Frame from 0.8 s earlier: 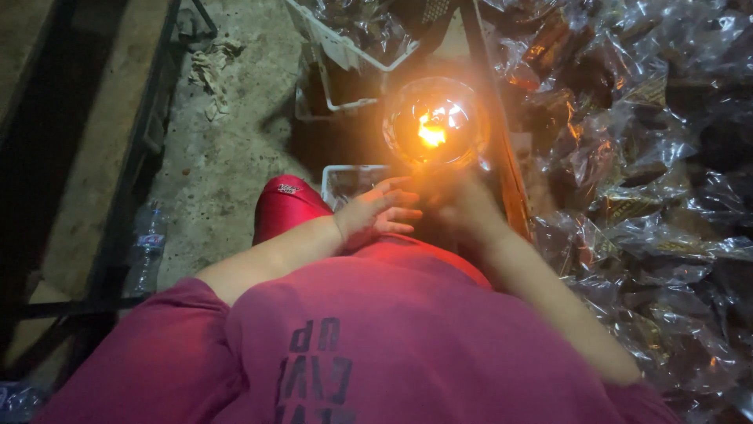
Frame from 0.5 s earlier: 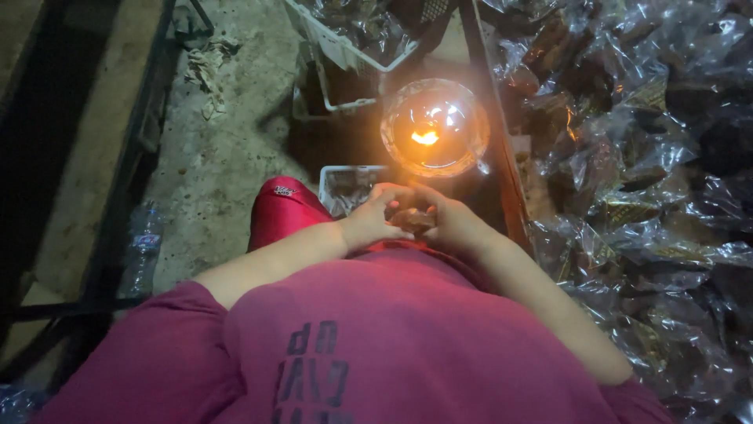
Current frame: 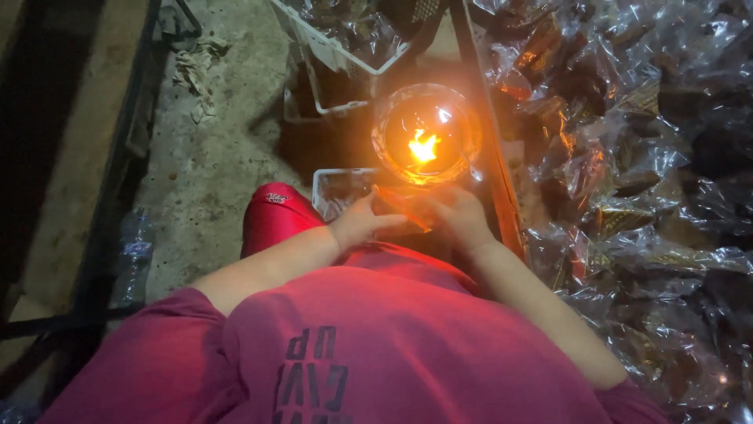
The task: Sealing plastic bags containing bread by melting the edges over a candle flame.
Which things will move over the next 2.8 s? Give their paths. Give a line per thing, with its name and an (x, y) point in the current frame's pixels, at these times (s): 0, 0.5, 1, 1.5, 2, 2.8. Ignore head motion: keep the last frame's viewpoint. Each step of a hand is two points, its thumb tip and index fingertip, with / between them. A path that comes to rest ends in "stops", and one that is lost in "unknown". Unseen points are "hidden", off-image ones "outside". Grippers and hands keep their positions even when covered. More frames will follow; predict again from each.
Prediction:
clear plastic bag of bread: (405, 212) (408, 207) (434, 191) (419, 206) (402, 235) (592, 151)
left hand: (429, 223)/(404, 189) (397, 196)/(388, 188) (424, 192)/(423, 185) (444, 208)/(440, 209) (406, 217)/(388, 179) (372, 196)/(357, 184)
right hand: (421, 195)/(427, 192) (422, 196)/(430, 203) (456, 171)/(457, 163) (428, 185)/(426, 182) (398, 231)/(402, 242) (565, 157)/(589, 137)

